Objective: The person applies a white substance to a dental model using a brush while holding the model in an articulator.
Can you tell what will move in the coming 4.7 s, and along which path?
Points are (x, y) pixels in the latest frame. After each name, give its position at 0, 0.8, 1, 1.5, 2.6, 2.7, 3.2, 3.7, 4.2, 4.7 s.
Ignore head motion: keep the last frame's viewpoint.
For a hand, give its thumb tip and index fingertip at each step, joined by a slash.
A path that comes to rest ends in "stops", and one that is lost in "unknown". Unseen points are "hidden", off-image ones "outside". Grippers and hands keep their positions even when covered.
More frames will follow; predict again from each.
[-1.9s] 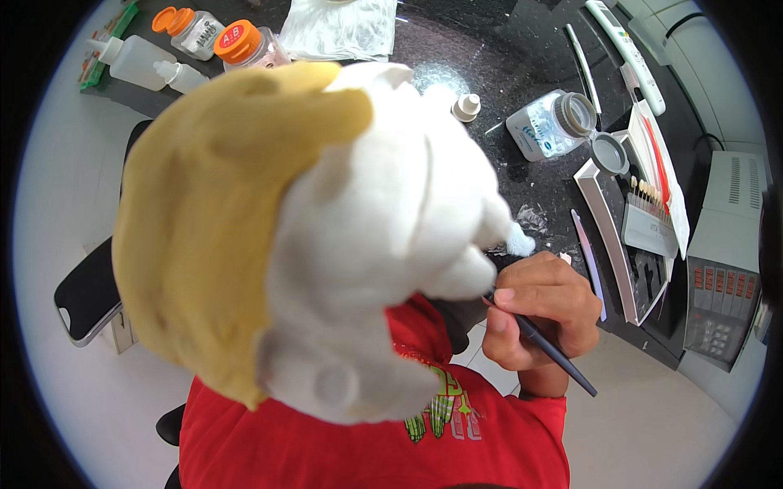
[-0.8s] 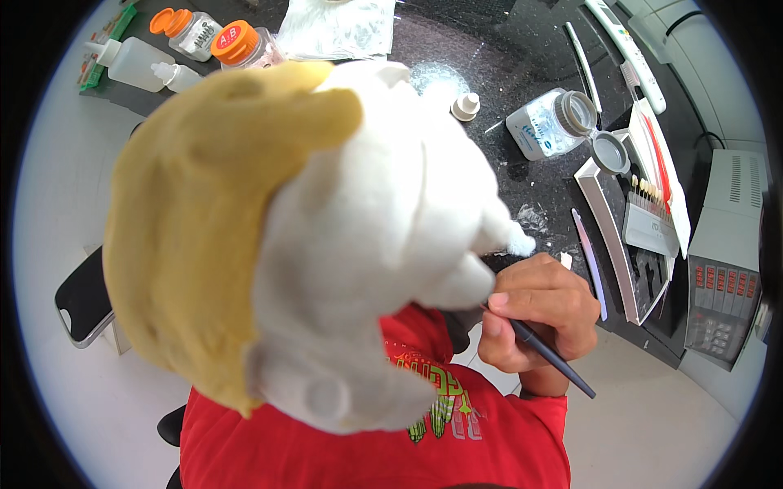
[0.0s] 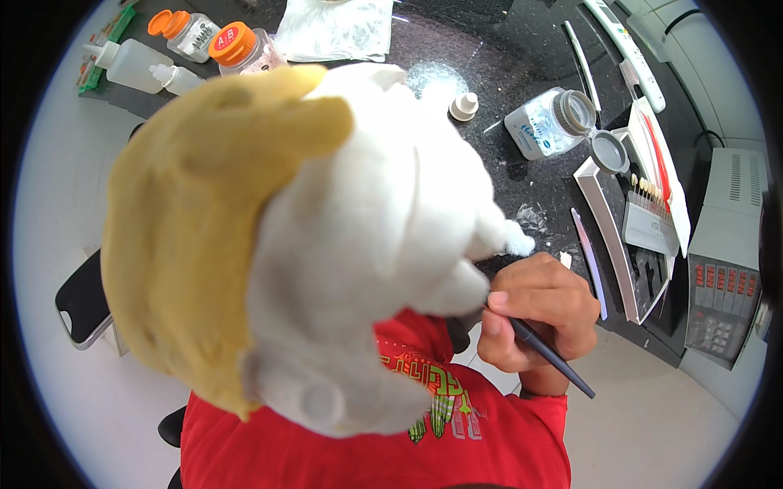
articulator with yellow and white dental models: (294, 244) (288, 248) (263, 201) (291, 177) (310, 215) (309, 222) (309, 234) (300, 236) (299, 235) (290, 241)
dark blue-handled brush: (527, 334) (540, 331) (618, 316) (593, 343) (534, 316) (531, 318) stops
left hand: (400, 224)/(333, 125) (403, 223)/(333, 122) (398, 233)/(299, 122) (416, 209)/(290, 101) (404, 217)/(325, 114) (405, 219)/(332, 118) (403, 225)/(352, 132) (402, 225)/(360, 135) (404, 223)/(348, 128) (407, 226)/(352, 130)
right hand: (480, 299)/(499, 291) (502, 311)/(523, 301) (605, 325)/(622, 304) (574, 315)/(588, 319) (492, 290)/(516, 279) (486, 288)/(505, 279) stops

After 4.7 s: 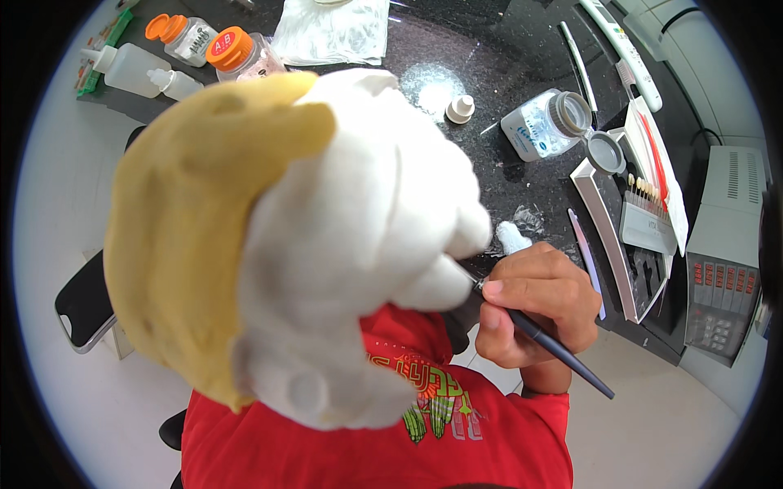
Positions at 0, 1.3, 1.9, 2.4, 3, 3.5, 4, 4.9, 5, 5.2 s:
articulator with yellow and white dental models: (288, 244) (299, 253) (294, 252) (288, 250) (270, 203) (278, 191) (288, 177) (286, 215) (284, 219) (281, 225)
dark blue-handled brush: (525, 324) (524, 327) (520, 327) (526, 327) (625, 325) (595, 341) (591, 339) (525, 314) (521, 314) (521, 319)
left hand: (404, 228)/(347, 133) (400, 231)/(346, 140) (398, 233)/(348, 141) (399, 232)/(332, 134) (414, 227)/(310, 115) unknown
right hand: (484, 295)/(496, 282) (479, 299)/(492, 283) (474, 294)/(487, 284) (484, 301)/(496, 285) (625, 331)/(626, 309) (575, 319)/(588, 313) (568, 317)/(584, 311) (493, 297)/(513, 290) stops

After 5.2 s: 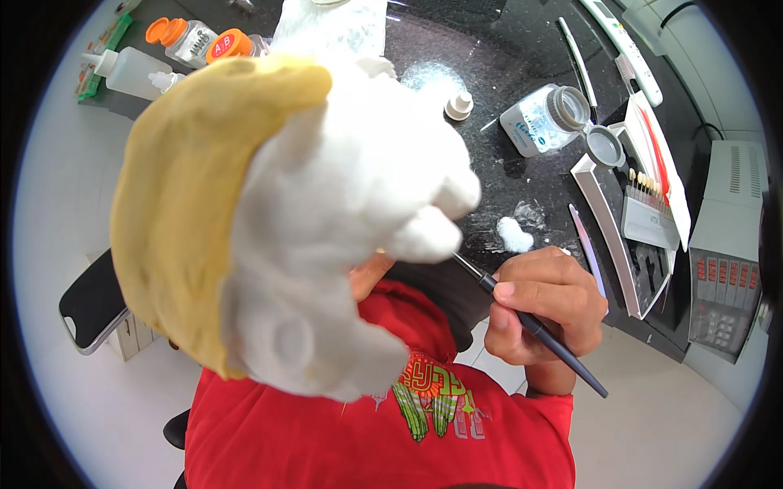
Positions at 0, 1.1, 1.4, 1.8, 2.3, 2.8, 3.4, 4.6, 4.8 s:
articulator with yellow and white dental models: (284, 222) (291, 221) (291, 221) (291, 221) (290, 222) (288, 223) (278, 187) (258, 185) (293, 198)
dark blue-handled brush: (520, 313) (519, 314) (518, 314) (517, 313) (519, 313) (519, 312) (617, 334) (592, 322) (538, 305)
left hand: (406, 218)/(326, 123) (405, 223)/(322, 129) (408, 224)/(323, 129) (408, 224)/(325, 123) (409, 223)/(316, 115) (407, 223)/(327, 124) (376, 216)/(289, 113) (405, 230)/(342, 133) (401, 218)/(334, 125)

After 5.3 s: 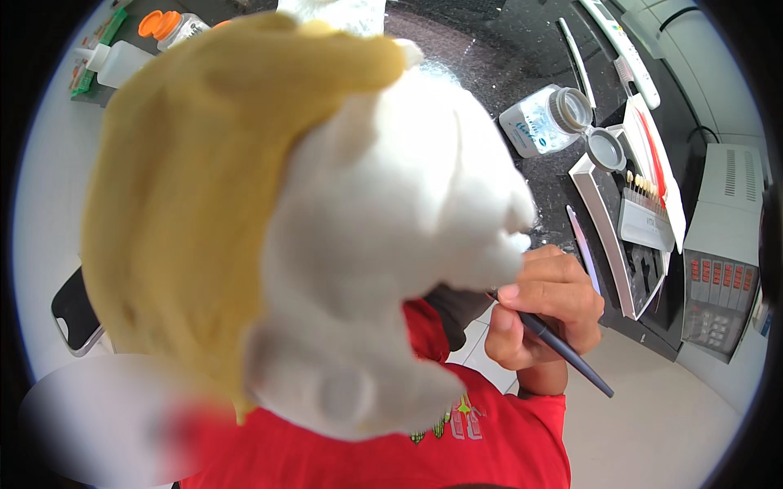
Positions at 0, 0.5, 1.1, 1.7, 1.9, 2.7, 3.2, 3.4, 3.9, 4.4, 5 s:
articulator with yellow and white dental models: (300, 226) (297, 231) (301, 231) (305, 234) (304, 234) (304, 238) (309, 235) (309, 236) (311, 236) (302, 234) (288, 175)
dark blue-handled brush: (530, 320) (523, 318) (529, 320) (530, 320) (529, 321) (520, 322) (525, 325) (525, 325) (528, 321) (540, 330) (595, 338)
left hand: (398, 222)/(334, 115) (390, 225)/(313, 117) (390, 226)/(355, 134) (394, 224)/(364, 136) (394, 224)/(334, 127) (388, 226)/(350, 137) (394, 227)/(354, 134) (391, 226)/(351, 134) (395, 229)/(342, 125) (406, 224)/(365, 123) (412, 216)/(290, 98)
right hand: (495, 300)/(509, 288) (484, 300)/(500, 284) (488, 304)/(505, 282) (489, 302)/(508, 282) (484, 290)/(503, 282) (477, 290)/(496, 284) (481, 291)/(500, 288) (483, 290)/(498, 286) (486, 306)/(506, 282) (502, 302)/(522, 294) (579, 318)/(591, 313)

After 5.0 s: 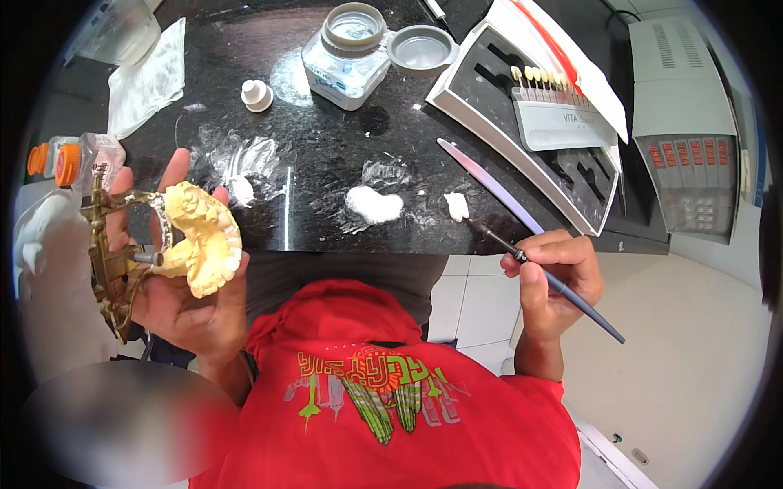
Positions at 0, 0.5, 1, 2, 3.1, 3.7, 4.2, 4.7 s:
articulator with yellow and white dental models: (122, 259) (123, 258) (123, 264) (184, 240) (181, 244) (130, 252) (129, 252) (149, 231)
dark blue-handled brush: (548, 279) (539, 277) (536, 276) (445, 333) (448, 308) (540, 281) (535, 278) (485, 295)
left hand: (245, 236)/(108, 191) (248, 235)/(112, 186) (240, 255)/(127, 185) (263, 240)/(144, 178) (262, 240)/(128, 199) (235, 241)/(129, 170) (252, 240)/(113, 178) (262, 239)/(140, 185)
right hand: (520, 261)/(533, 252) (502, 260)/(519, 250) (505, 264)/(523, 251) (365, 278)/(353, 272) (400, 302)/(395, 290) (510, 262)/(525, 251) (504, 261)/(518, 248) (457, 316)/(464, 281)

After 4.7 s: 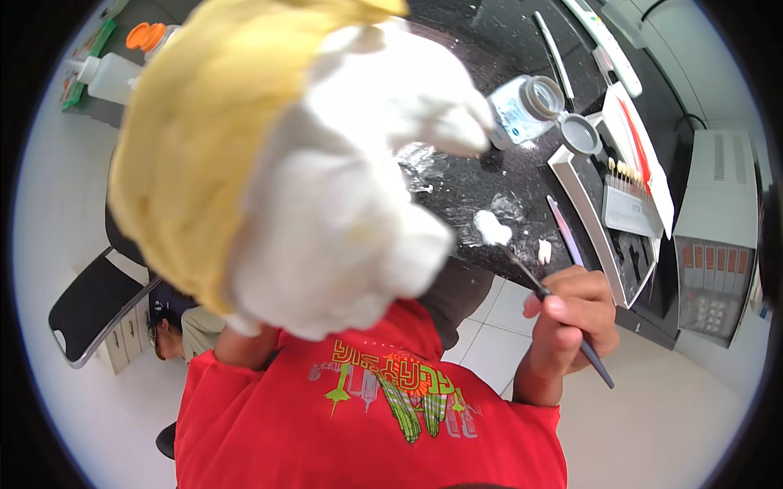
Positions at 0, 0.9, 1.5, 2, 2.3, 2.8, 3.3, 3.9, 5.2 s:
articulator with yellow and white dental models: (288, 165) (360, 197) (360, 197) (356, 197) (355, 198) (268, 203) (270, 174) (270, 173) (367, 199)
dark blue-handled brush: (563, 315) (570, 362) (574, 360) (573, 362) (573, 362) (588, 300) (578, 328) (576, 325) (561, 376)
left hand: (388, 221)/(312, 117) (376, 227)/(346, 132) (373, 224)/(352, 138) (375, 224)/(351, 136) (375, 223)/(351, 137) (383, 233)/(329, 135) (384, 215)/(278, 97) (386, 221)/(295, 101) (378, 225)/(358, 141)
right hand: (538, 327)/(551, 302) (475, 281)/(489, 272) (476, 282)/(492, 275) (476, 280)/(491, 275) (474, 282)/(487, 277) (582, 317)/(586, 287) (560, 303)/(573, 301) (554, 301)/(570, 298) (469, 286)/(483, 277)

